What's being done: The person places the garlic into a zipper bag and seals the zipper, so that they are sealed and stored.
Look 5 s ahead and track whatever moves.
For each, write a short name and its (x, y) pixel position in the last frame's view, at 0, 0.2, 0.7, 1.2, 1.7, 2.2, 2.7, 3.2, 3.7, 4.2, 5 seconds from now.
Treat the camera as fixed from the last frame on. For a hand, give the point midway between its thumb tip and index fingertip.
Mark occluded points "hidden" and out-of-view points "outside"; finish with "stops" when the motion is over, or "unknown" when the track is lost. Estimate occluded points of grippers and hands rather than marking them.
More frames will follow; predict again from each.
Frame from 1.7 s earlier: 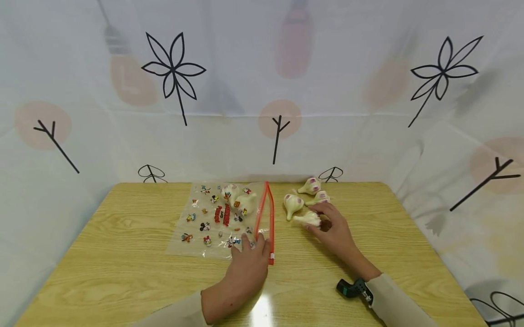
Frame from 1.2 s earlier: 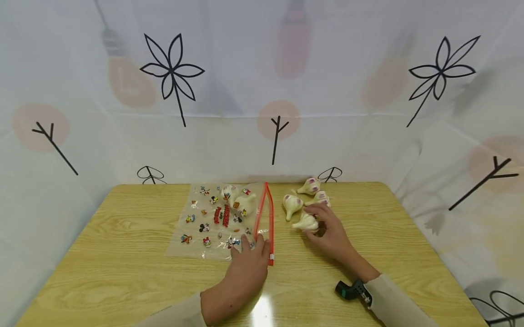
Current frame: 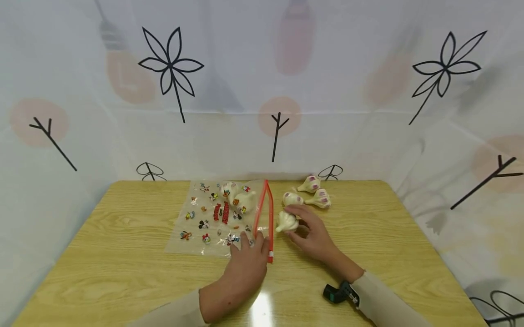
white garlic bulb: (287, 222) (283, 222) (272, 220) (265, 216) (261, 210) (259, 210) (254, 208) (248, 203) (238, 204) stops
right hand: (292, 222) (288, 223) (277, 220) (273, 215) (274, 210) (273, 209) (270, 207) (265, 205) (256, 203) (259, 209) (271, 213)

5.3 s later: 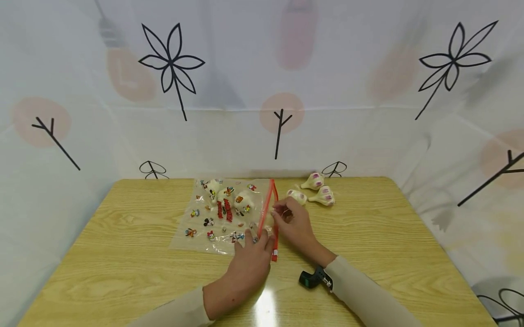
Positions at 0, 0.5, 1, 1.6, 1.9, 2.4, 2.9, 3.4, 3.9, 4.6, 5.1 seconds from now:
white garlic bulb with purple marks: (296, 196) (296, 196) (293, 199) (292, 200) (291, 201) (290, 206) (290, 206) (288, 209) (284, 208) (280, 209) (279, 207)
right hand: (280, 210) (291, 207) (297, 203) (297, 200) (296, 201) (295, 206) (296, 206) (296, 209) (291, 209) stops

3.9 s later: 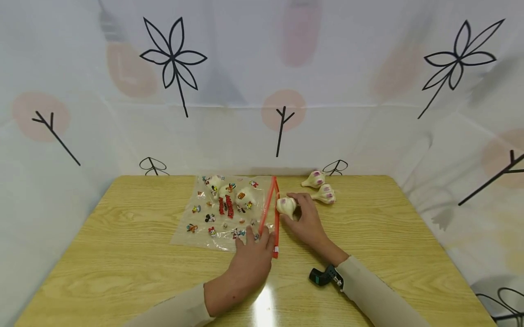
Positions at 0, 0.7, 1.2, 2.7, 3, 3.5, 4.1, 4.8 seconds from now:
white garlic bulb with purple marks: (286, 205) (281, 206) (280, 204) (262, 199) (259, 199) (251, 201) stops
right hand: (292, 206) (289, 205) (289, 204) (278, 204) (274, 204) (269, 206) stops

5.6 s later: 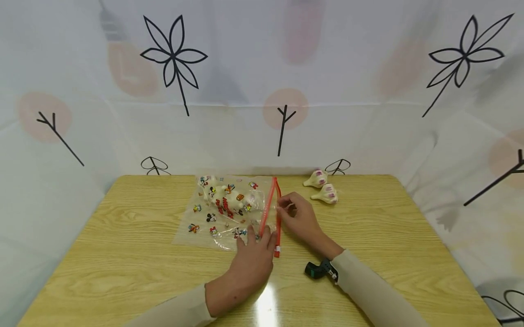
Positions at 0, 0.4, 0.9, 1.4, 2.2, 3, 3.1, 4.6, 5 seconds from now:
right hand: (286, 207) (293, 205) (300, 205) (312, 198) (322, 193) (334, 187) (338, 186) (334, 189) (333, 189)

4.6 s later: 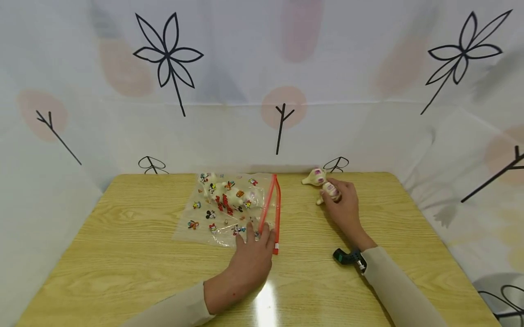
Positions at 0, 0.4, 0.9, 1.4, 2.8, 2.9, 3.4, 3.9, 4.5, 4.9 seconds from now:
white garlic bulb with purple marks: (329, 192) (325, 194) (321, 197) (312, 202) (297, 209) (297, 209) (291, 206) (277, 205) (265, 202) (260, 200)
right hand: (333, 186) (332, 185) (327, 193) (318, 197) (304, 209) (304, 209) (297, 207) (282, 205) (272, 202) (270, 202)

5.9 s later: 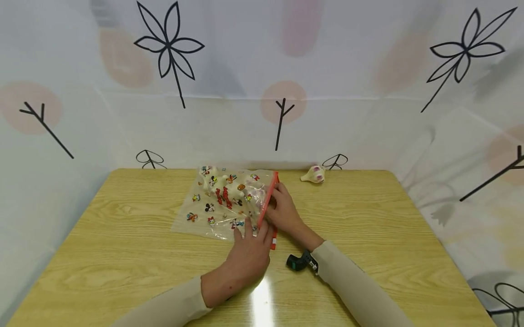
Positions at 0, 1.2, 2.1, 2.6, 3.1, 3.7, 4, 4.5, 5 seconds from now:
right hand: (268, 197) (283, 196) (297, 192) (301, 189) (303, 183) (301, 181) (307, 176) (319, 169) (319, 170)

